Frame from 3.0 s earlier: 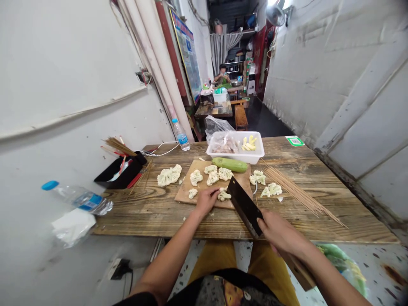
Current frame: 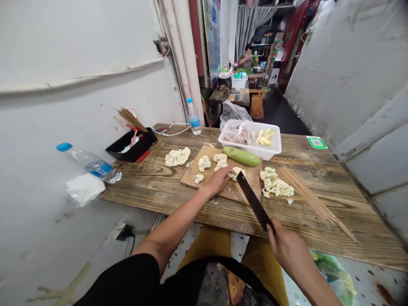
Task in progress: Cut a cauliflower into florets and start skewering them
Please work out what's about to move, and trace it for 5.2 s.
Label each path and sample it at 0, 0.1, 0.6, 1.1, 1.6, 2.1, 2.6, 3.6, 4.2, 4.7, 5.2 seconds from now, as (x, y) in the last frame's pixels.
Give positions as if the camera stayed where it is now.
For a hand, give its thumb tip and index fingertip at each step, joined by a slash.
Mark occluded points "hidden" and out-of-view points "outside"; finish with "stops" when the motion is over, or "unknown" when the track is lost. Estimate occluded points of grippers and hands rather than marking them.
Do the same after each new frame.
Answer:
black cleaver with wooden handle: (254, 201) (256, 198) (258, 196) (253, 191) (257, 196) (257, 198) (260, 197) (257, 201) (250, 203) (248, 199) (250, 204)
cauliflower piece: (236, 173) (235, 173) (237, 173) (237, 176) (237, 176) (238, 174) (240, 177) (232, 181) stops
left hand: (229, 177)/(235, 172) (229, 175)/(236, 170) (232, 177)/(242, 168) (233, 177)/(240, 175) (230, 177)/(241, 169) (238, 177)/(240, 169) (237, 174)/(242, 171) (227, 185)/(232, 175) (229, 180)/(231, 176) (228, 180)/(230, 177) (228, 177)/(231, 177)
right hand: (269, 227)/(268, 229) (270, 225)/(269, 225) (272, 219)/(270, 218) (268, 210)/(266, 215) (271, 211)/(268, 214) (269, 212)/(265, 218) (273, 215)/(269, 218) (270, 223)/(267, 226) (263, 223)/(260, 225) (262, 214)/(260, 223) (261, 220)/(258, 226)

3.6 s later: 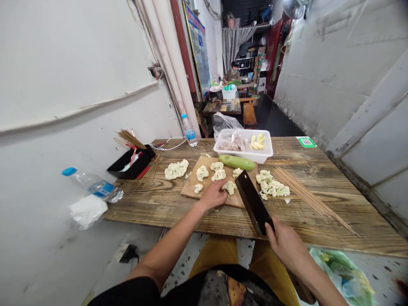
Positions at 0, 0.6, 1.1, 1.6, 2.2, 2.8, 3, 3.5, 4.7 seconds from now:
black cleaver with wooden handle: (254, 203) (248, 206) (245, 202) (247, 206) (253, 206) (253, 198) (251, 196) (248, 198) (293, 211)
cauliflower piece: (229, 187) (230, 187) (229, 188) (228, 187) (228, 180) (232, 177) (231, 179) (228, 181) (236, 182)
left hand: (226, 191)/(229, 181) (226, 186)/(228, 182) (225, 186)/(227, 184) (226, 183)/(228, 183) (224, 183)/(226, 180) (230, 181)/(229, 179) (229, 182)/(229, 181) (227, 182)/(230, 178) (238, 184)/(237, 182)
right hand: (268, 223)/(265, 226) (262, 224)/(259, 227) (258, 215)/(259, 224) (259, 221)/(257, 227) (263, 220)/(262, 226) (264, 214)/(261, 220) (260, 214)/(258, 220) (256, 212)/(254, 215) (301, 233)/(302, 247)

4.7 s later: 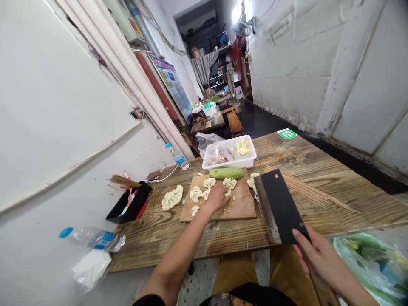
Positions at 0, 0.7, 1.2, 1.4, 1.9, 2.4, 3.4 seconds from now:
black cleaver with wooden handle: (280, 207) (318, 209) (297, 211) (293, 212) (249, 219) (242, 212) (251, 218)
cauliflower piece: (228, 193) (251, 173) hidden hidden hidden hidden hidden
cauliflower piece: (230, 183) (230, 182) (231, 182) (226, 182) (224, 201) (224, 200) (221, 203)
left hand: (230, 195)/(229, 193) (247, 174)/(250, 167) (229, 185)/(228, 180) (225, 188)/(226, 185) (222, 208)/(221, 199) (223, 202)/(225, 198) (220, 205)/(222, 196)
right hand: (291, 229)/(299, 243) (325, 236)/(332, 255) (305, 236)/(312, 255) (299, 236)/(307, 254) (266, 238)/(265, 242) (261, 230)/(262, 234) (267, 231)/(269, 238)

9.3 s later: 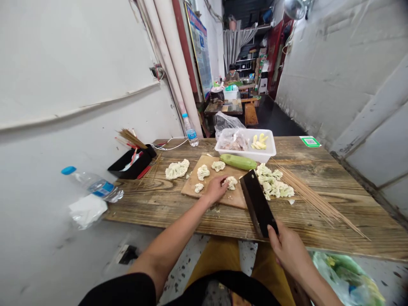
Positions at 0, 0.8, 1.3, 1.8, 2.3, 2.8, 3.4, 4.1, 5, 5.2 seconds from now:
black cleaver with wooden handle: (258, 203) (245, 199) (247, 200) (247, 198) (252, 198) (248, 198) (247, 199) (291, 212) (247, 199) (244, 198)
cauliflower piece: (231, 182) (228, 183) (230, 179) (231, 181) (230, 180) (230, 181) (221, 185) (241, 180) (226, 182) (226, 183)
left hand: (228, 182)/(230, 177) (226, 181)/(228, 181) (226, 180)/(227, 178) (226, 184)/(229, 180) (223, 184)/(226, 180) (224, 184)/(226, 181) (220, 186)/(220, 183) (251, 173)/(248, 170) (225, 182)/(225, 180) (223, 181)/(224, 180)
right hand: (270, 224)/(267, 229) (261, 216)/(259, 219) (259, 212)/(261, 220) (258, 214)/(258, 221) (263, 213)/(263, 221) (261, 213)/(261, 216) (259, 216)/(257, 221) (296, 238)/(295, 244) (263, 216)/(262, 219) (260, 214)/(258, 217)

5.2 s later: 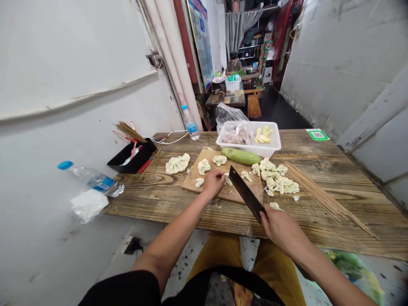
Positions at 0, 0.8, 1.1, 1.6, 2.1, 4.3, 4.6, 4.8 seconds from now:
black cleaver with wooden handle: (247, 195) (237, 185) (248, 191) (245, 191) (240, 187) hidden hidden (258, 208)
cauliflower piece: (204, 166) (204, 166) (204, 166) (204, 166) (204, 166) (205, 165) (228, 172) (233, 177)
left hand: (225, 177)/(226, 176) (224, 177)/(226, 177) (226, 173)/(228, 173) (228, 173)/(229, 173) (226, 174)/(228, 174) (208, 165)/(204, 161) (225, 175)/(224, 165) (233, 183)/(233, 173)
right hand: (264, 212)/(261, 215) (256, 208)/(253, 209) (260, 203)/(259, 210) (258, 207)/(257, 210) (252, 208)/(250, 211) unknown

